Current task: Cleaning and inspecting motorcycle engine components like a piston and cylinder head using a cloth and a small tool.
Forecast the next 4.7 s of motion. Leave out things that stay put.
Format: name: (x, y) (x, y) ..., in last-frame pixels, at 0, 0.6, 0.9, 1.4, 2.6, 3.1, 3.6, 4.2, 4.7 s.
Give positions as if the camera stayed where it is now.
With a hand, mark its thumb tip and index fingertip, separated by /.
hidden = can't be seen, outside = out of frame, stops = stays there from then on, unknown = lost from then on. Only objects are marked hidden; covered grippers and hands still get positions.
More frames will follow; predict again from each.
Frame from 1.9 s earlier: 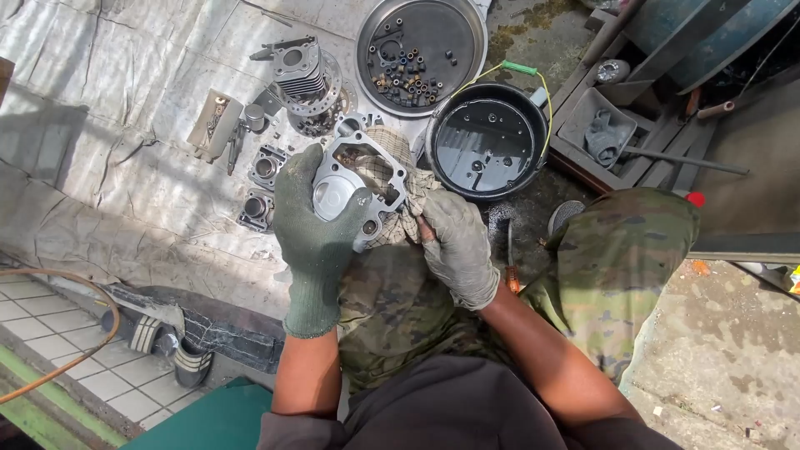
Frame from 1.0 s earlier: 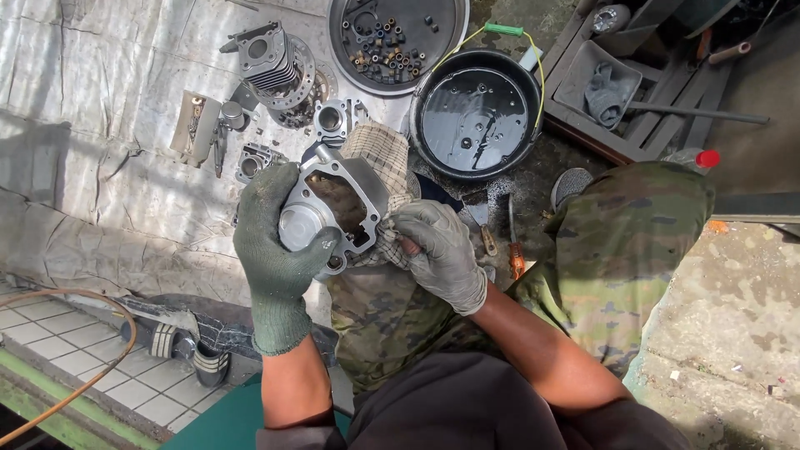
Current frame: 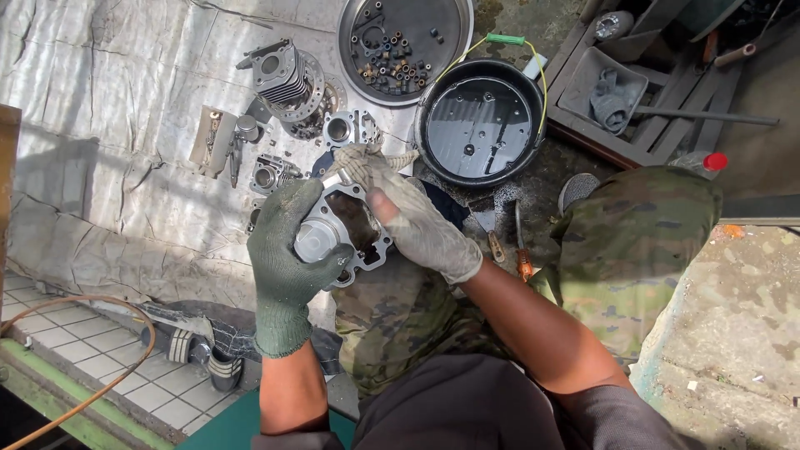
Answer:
silver finned cylinder block with piston: (334, 231) (335, 223) (333, 226) (348, 234) (340, 207) (343, 210) (362, 213) (353, 204) (358, 201)
beige checkered cloth: (371, 172) (378, 176) (386, 184) (373, 173) (396, 196) (379, 184) (405, 198) (351, 260) (359, 261)
left hand: (355, 244)/(315, 185) (351, 231)/(311, 173) (355, 239)/(314, 176) (370, 262)/(340, 183) (354, 215)/(308, 161) (365, 201)/(308, 125) (336, 166)/(334, 142) (321, 179)/(330, 140) (399, 250)/(352, 138)
right hand: (371, 197)/(358, 169) (375, 211)/(364, 178) (384, 243)/(382, 207) (398, 199)/(391, 172) (403, 249)/(408, 193) (377, 203)/(381, 148) (400, 230)/(401, 188) (368, 142)/(345, 165) (380, 146)/(362, 174)

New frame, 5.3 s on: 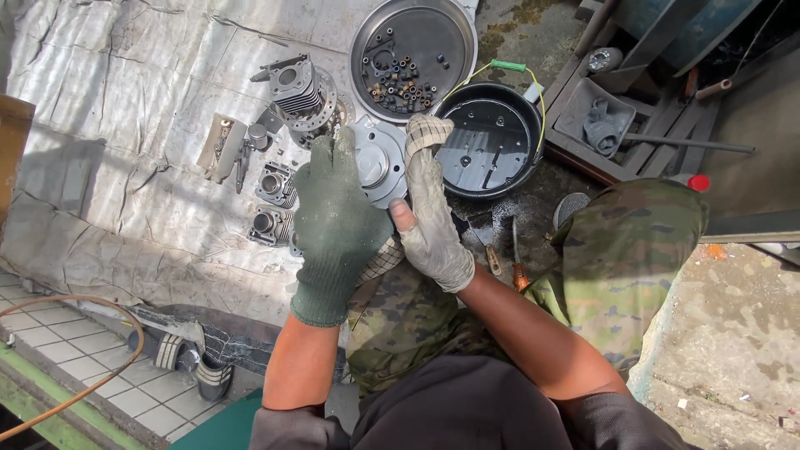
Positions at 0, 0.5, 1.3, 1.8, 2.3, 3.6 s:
silver finned cylinder block with piston: (372, 165) (356, 154) (360, 167) (366, 161) (379, 163) (257, 234)
beige checkered cloth: (405, 200) (383, 218) (377, 231) (371, 233) (385, 235) (307, 304)
left hand: (406, 190)/(332, 127) (383, 174)/(325, 120) (400, 170)/(342, 106) (399, 163)/(366, 112) (407, 166)/(369, 115) (276, 242)/(239, 199)
right hand: (389, 200)/(406, 150) (368, 228)/(379, 173) (381, 207)/(387, 158) (384, 220)/(368, 205) (432, 207)/(418, 184) (472, 238)/(470, 235)

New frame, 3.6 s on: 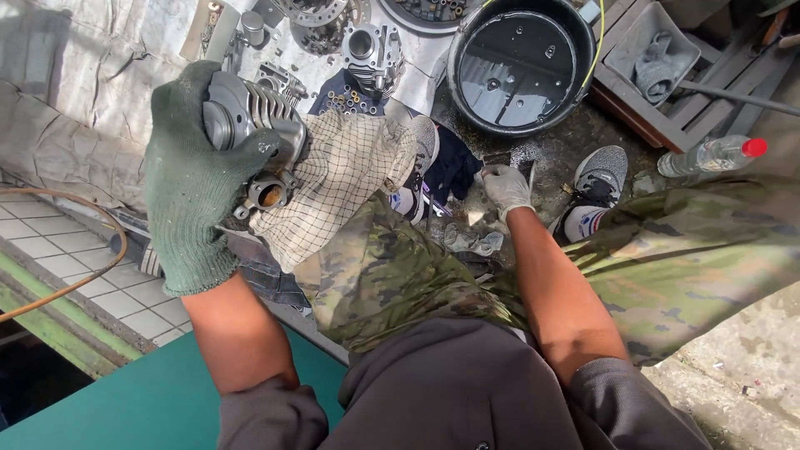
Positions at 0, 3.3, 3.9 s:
silver finned cylinder block with piston: (250, 127) (182, 228) (224, 213)
folded reddish sandpaper: hidden (443, 182) (467, 168)
left hand: (274, 141)/(228, 78) (226, 261)/(139, 190) (265, 244)/(178, 169)
right hand: (486, 175)/(483, 171) (454, 188)/(452, 189) (466, 178)/(467, 166)

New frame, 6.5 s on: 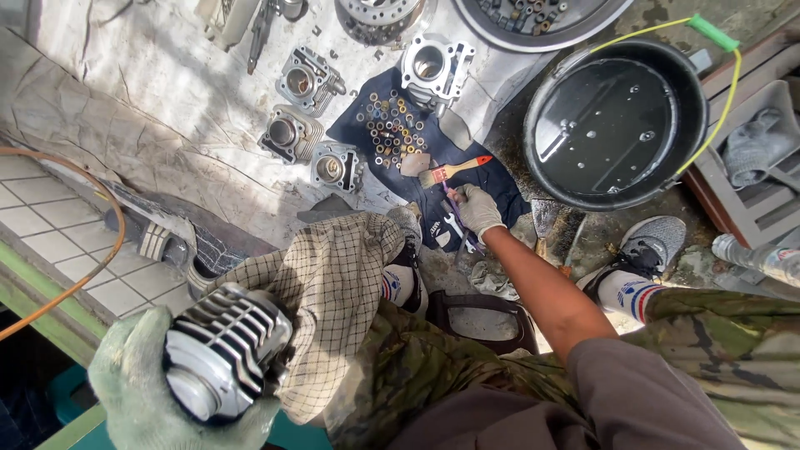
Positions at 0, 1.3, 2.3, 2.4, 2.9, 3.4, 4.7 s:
silver finned cylinder block with piston: (225, 352) (781, 361) (736, 415) (725, 407) (714, 362) (698, 365) outside
folded reddish sandpaper: (454, 196) outside outside outside outside outside outside
left hand: (290, 384)/(160, 312) (781, 448)/outside outside (770, 441)/outside (764, 328)/(779, 297) (739, 326)/(740, 289) outside
right hand: (456, 195)/(454, 196) outside outside outside outside outside outside

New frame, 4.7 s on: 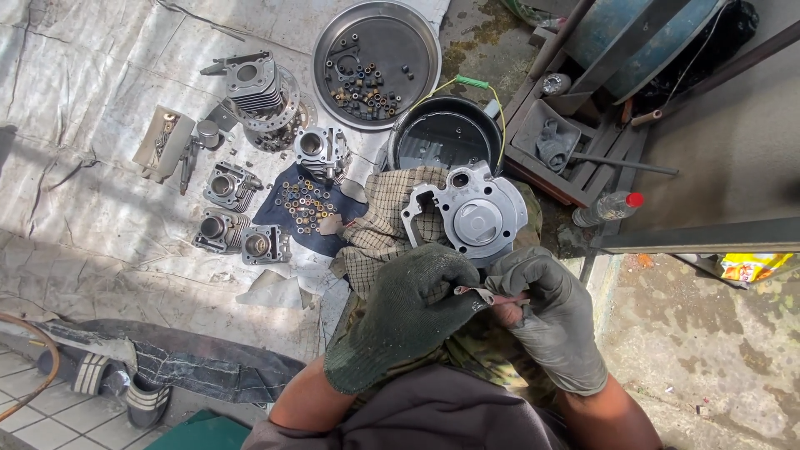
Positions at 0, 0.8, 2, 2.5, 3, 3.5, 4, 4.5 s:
silver finned cylinder block with piston: (470, 217) (478, 211) (481, 202) (479, 204) (479, 206) (479, 207) (482, 203) (488, 179)
folded reddish sandpaper: (490, 297) (520, 214) (529, 233) (522, 217) (524, 223) (521, 232) (547, 232) (533, 232)
left hand: (476, 291)/(473, 283) (493, 246)/(456, 171) (490, 236)/(474, 161) (485, 238)/(472, 166) (484, 240)/(471, 166) (483, 238)/(470, 166) (489, 231)/(469, 157) (516, 230)/(530, 199)
right hand: (489, 303)/(509, 294) (527, 235)/(516, 204) (534, 269)/(523, 198) (510, 253)/(519, 190) (514, 270)/(515, 204) (510, 247)/(518, 187) (535, 243)/(539, 207) (530, 231)/(529, 206)

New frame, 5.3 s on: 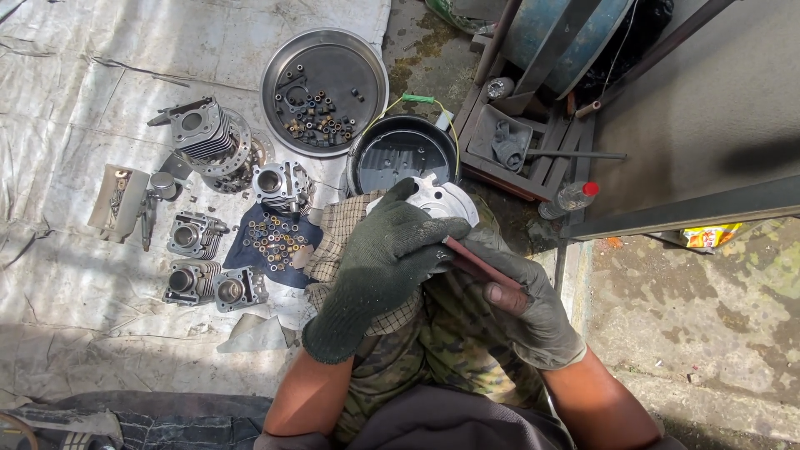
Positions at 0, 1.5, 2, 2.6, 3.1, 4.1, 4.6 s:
folded reddish sandpaper: (480, 261) (459, 213) (465, 224) (461, 225) (479, 251) (475, 217) (505, 211)
left hand: (448, 252)/(458, 225) (462, 260)/(426, 184) (465, 252)/(427, 180) (449, 247)/(423, 182) (462, 248)/(425, 173) (456, 254)/(423, 171) (460, 244)/(421, 169)
right hand: (459, 285)/(459, 241) (439, 266)/(454, 183) (439, 262)/(458, 188) (441, 258)/(452, 191) (493, 275)/(486, 236) (469, 249)/(461, 191) (495, 250)/(493, 195)

